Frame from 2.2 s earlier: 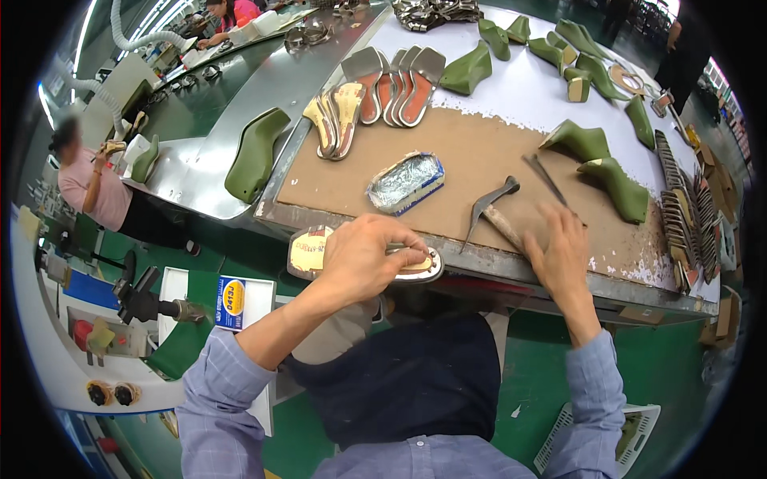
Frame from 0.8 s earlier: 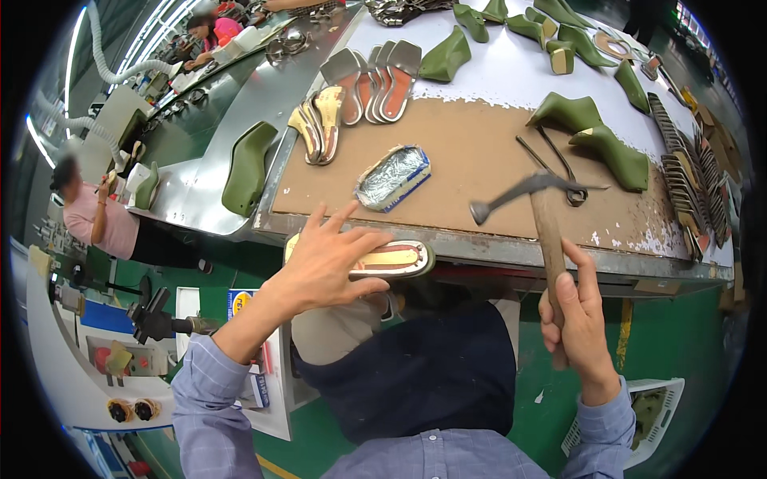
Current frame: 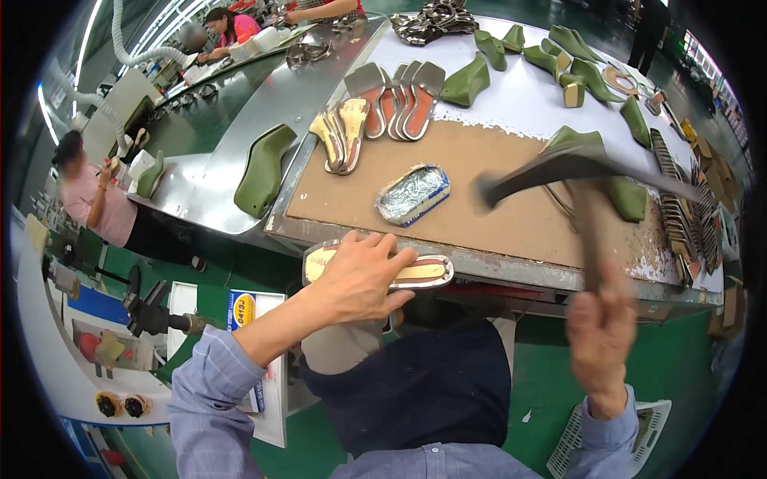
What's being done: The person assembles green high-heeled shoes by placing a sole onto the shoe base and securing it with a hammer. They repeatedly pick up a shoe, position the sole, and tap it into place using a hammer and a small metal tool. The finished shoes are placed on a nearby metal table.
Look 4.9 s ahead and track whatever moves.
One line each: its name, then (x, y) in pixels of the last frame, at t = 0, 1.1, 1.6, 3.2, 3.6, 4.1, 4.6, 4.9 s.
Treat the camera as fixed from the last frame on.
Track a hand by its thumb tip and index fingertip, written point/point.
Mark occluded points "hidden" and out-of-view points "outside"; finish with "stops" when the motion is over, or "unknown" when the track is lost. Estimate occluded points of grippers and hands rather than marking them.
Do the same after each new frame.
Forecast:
wooden-handled cobbler's hammer: (587, 222) (559, 196) stops
green shoe last: (264, 170) (273, 146) (217, 161) (185, 168) stops
green shoe last: hidden (389, 244) (248, 163) (198, 158) stops
green shoe last: (465, 80) (465, 80) (465, 80) (479, 72) (509, 82) (314, 190) (390, 254) (374, 302)
yellow and red insole: (378, 267) (381, 283) (322, 179) hidden hidden hidden hidden hidden
yellow and red insole: (326, 138) (326, 138) (326, 138) (316, 145) (272, 148) (306, 131) (383, 229) (371, 283)
left hand: (406, 296)/(411, 258) (283, 189)/(260, 156) (223, 174)/(213, 168) (308, 141)/(316, 156) (269, 151)/(266, 155) (268, 165)/(320, 151) (348, 207)/(349, 189) (335, 286)/(332, 269)
right hand: (571, 306)/(584, 262) (460, 289)/(452, 244) (288, 227)/(303, 204) (473, 90)/(486, 60) (514, 69)/(513, 81) (359, 200)/(377, 199) (437, 287)/(456, 238) (431, 305)/(431, 263)

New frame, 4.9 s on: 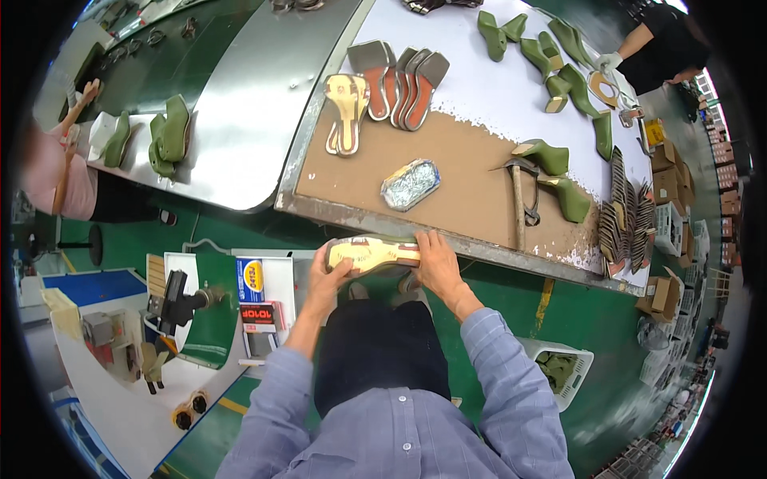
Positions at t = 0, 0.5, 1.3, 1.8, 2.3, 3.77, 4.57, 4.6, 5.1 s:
wooden-handled cobbler's hammer: (518, 198) (518, 198) (514, 186) (492, 259) (476, 280) (475, 315) (470, 214) stops
green shoe last: (378, 268) (395, 260) (425, 245) hidden hidden hidden (405, 239) (376, 221) (240, 133)
yellow and red insole: (373, 253) (380, 246) (386, 245) (384, 246) (383, 245) (378, 248) (393, 237) (393, 237) hidden
left hand: (350, 261)/(338, 240) (413, 188)/(409, 185) (415, 253)/(417, 249) (415, 253)/(416, 249) (417, 261)/(418, 239) (391, 265)/(396, 237) (392, 247)/(391, 213) (381, 239)/(373, 204) (228, 155)/(206, 147)
right hand: (415, 265)/(417, 236) (413, 259)/(417, 239) (518, 216)/(527, 200) (485, 291)/(496, 270) (470, 308)/(483, 287) (451, 319)/(456, 312) (483, 247)/(487, 231) (486, 243)/(490, 226) (558, 198)/(576, 184)

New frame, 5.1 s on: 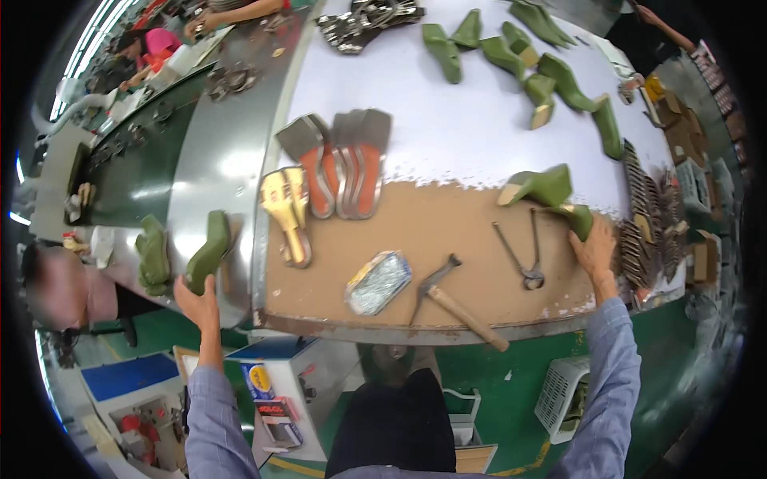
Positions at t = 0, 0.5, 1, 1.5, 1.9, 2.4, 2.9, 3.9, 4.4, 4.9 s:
green shoe last with tan toe: (539, 187) (536, 169) (466, 241) stops
green shoe last with tan toe: (575, 219) (602, 212) stops
green shoe last with tan toe: (502, 56) (502, 56) (520, 100) (501, 99) (501, 99) (501, 99) (512, 185) (356, 390) (370, 353) (366, 352)
green shoe last with tan toe: (539, 98) (539, 98) (539, 98) (477, 78) (565, 191) stops
green shoe last: (467, 30) (467, 30) (467, 30) (467, 30) (459, 29) (463, 122) (485, 129) stops
yellow and red insole: hidden hidden hidden hidden hidden (351, 152) (329, 246) (354, 363) (366, 361) (361, 360)
yellow and red insole: (369, 165) (375, 147) (376, 149) (376, 159) (386, 156) (379, 176) stops
left hand: (203, 276)/(181, 273) (374, 184)/(349, 160) (380, 190)/(350, 157) (387, 195)/(354, 164) (400, 195)/(373, 161) (380, 204)/(359, 172) (323, 242)/(329, 232) (315, 355)/(313, 339) (387, 278)/(387, 273) (383, 274)/(384, 268)
right hand: (572, 234)/(591, 211) (538, 188)/(530, 156) (531, 140)/(543, 115) (465, 58)/(480, 54) (461, 39)/(458, 15) (488, 138)/(461, 112) (509, 201)/(512, 160) (412, 360)/(397, 338) stops

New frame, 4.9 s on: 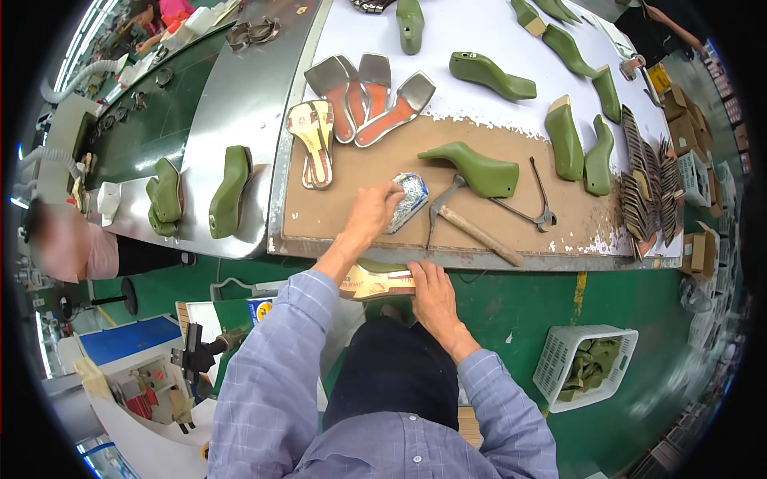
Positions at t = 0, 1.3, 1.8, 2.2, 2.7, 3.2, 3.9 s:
wooden-handled cobbler's hammer: (467, 228) (477, 321) (470, 315) (473, 307) (489, 347) (456, 308) (496, 245)
green shoe last with tan toe: (383, 266) hidden (426, 284) (426, 284) hidden hidden hidden
left hand: (400, 196)/(401, 191) (414, 280)/(413, 274) (393, 295)/(401, 264) (394, 295)/(404, 266) (399, 295)/(403, 266) (399, 300)/(403, 269) (401, 307)/(409, 265)
right hand: (420, 288)/(414, 264) (467, 351)/(481, 328) (467, 332)/(472, 314) (465, 329)/(474, 309) (471, 353)/(487, 332) (454, 334)/(463, 313) (497, 272)/(505, 249)

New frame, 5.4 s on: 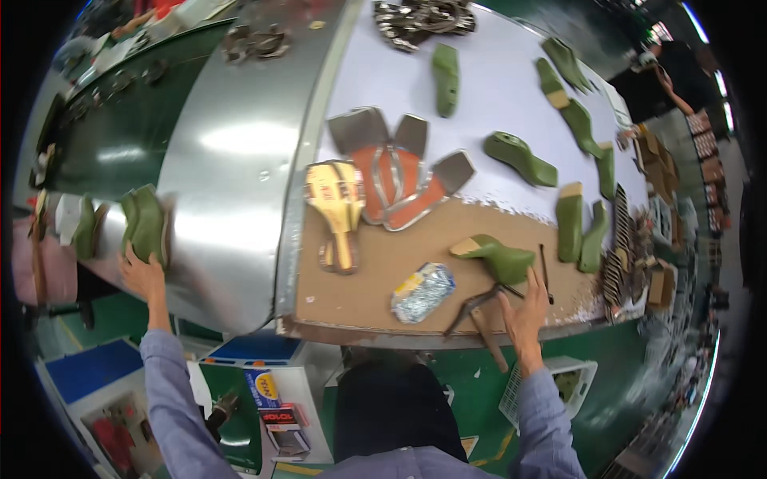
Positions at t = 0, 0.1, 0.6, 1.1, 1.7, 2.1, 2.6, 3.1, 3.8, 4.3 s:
wooden-handled cobbler's hammer: (483, 326) (483, 326) (483, 326) (483, 326) (483, 326) (483, 326) (483, 326) (483, 326) (511, 346) (505, 379)
green shoe last: (131, 222) (133, 238) stops
green shoe last with tan toe: (500, 257) (496, 256) (516, 189) (467, 276) (437, 367) (396, 376) (403, 377) (408, 376) hidden hidden
yellow and red insole: (337, 210) (337, 210) (329, 204) (306, 240) (418, 346) (391, 359) (395, 362) (398, 361) (405, 370) (410, 371)
left hand: (151, 252)/(127, 247) (186, 228)/(161, 213) (340, 218)/(304, 185) (288, 235)/(277, 213) (395, 349)/(372, 308) (356, 353)/(350, 337) (410, 295)/(408, 288) (426, 322)/(428, 314) (432, 359)/(436, 357) (434, 361)/(435, 361)
right hand: (505, 296)/(531, 268) (502, 282)/(525, 248) (522, 220)/(533, 192) (476, 294)/(464, 270) (446, 364)/(467, 336) (435, 364)/(435, 342) (433, 366)/(435, 344) (430, 367)/(435, 344) (502, 363)/(512, 342) (495, 398)/(506, 377)

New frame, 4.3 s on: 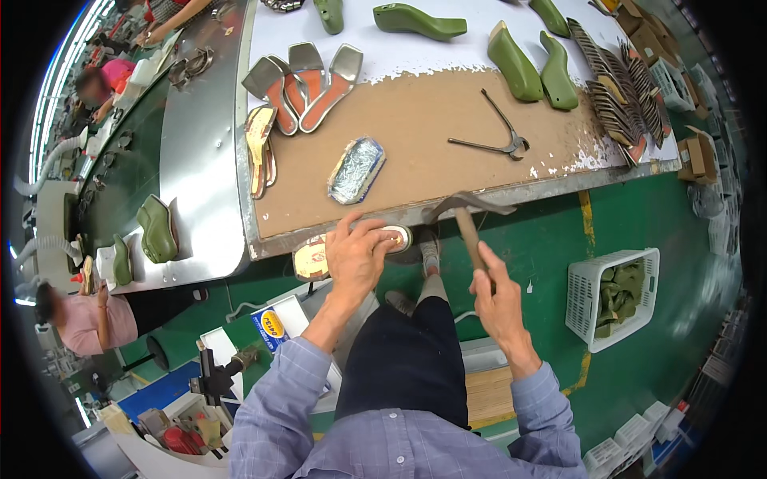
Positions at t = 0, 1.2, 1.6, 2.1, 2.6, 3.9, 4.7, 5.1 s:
wooden-handled cobbler's hammer: (470, 237) (469, 251) (512, 268) (441, 271) (464, 160) (475, 176) stops
green shoe last with tan toe: hidden hidden hidden hidden (270, 215) (199, 225) stops
green shoe last with tan toe: (514, 63) (514, 63) (514, 63) (514, 63) (514, 63) (449, 75) (364, 283) (363, 259)
yellow and red insole: (332, 89) (332, 89) (332, 89) (332, 89) (332, 89) (329, 111) (347, 263) (351, 282)
left hand: (388, 241)/(387, 239) (386, 256)/(373, 229) (386, 257)/(370, 231) (390, 257)/(372, 230) (267, 222)/(246, 202) (332, 117)/(327, 113) (317, 255)/(310, 242) (310, 274)/(306, 260)
right hand: (480, 274)/(483, 241) (467, 290)/(487, 255) (481, 296)/(487, 283) (444, 290)/(445, 275) (482, 183)/(484, 165) (445, 86)/(457, 73) (404, 270)/(389, 243) (415, 266)/(398, 244)

